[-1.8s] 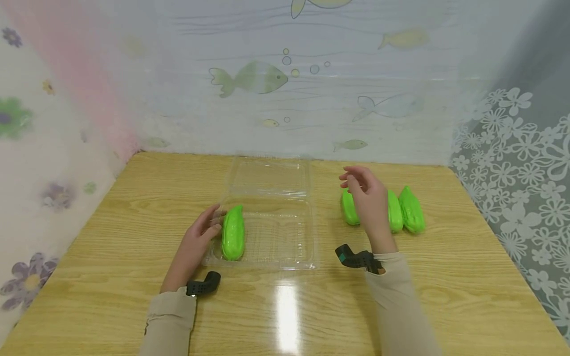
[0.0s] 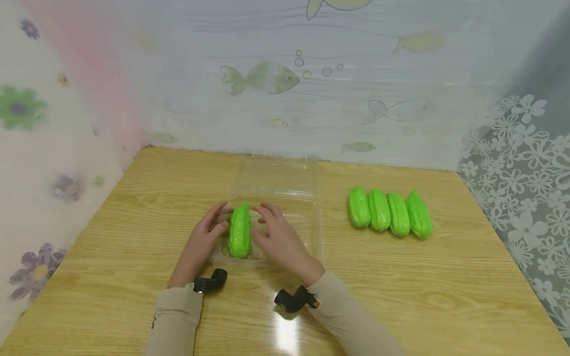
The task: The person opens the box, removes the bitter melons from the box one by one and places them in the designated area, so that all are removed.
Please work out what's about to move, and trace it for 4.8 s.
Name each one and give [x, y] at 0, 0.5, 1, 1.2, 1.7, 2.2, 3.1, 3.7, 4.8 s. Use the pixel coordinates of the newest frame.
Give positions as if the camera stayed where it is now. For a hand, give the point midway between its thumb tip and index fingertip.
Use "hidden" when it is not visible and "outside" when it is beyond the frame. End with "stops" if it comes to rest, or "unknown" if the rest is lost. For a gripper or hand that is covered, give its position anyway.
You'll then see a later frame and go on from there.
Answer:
green bitter melon: [240, 231] [243, 246] [244, 244] [243, 240] [245, 233] [248, 228] [263, 215] [285, 212] [353, 203]
left hand: [224, 212] [225, 224] [225, 223] [226, 221] [225, 221] [224, 221] [226, 221] [226, 227] [227, 236]
right hand: [250, 218] [235, 238] [234, 246] [234, 244] [237, 237] [239, 231] [256, 214] [279, 207] [348, 193]

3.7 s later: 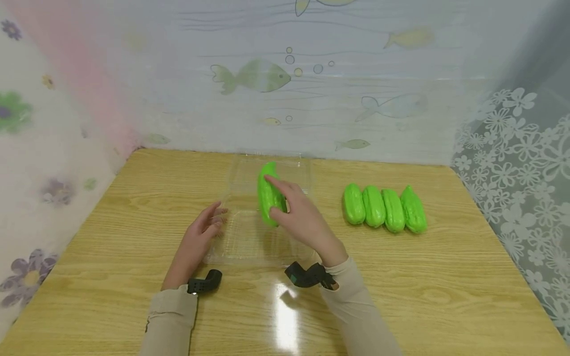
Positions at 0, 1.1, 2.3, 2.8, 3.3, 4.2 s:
green bitter melon: [271, 196] [335, 189] [342, 205] stops
right hand: [267, 192] [332, 181] [336, 195] [333, 198] stops

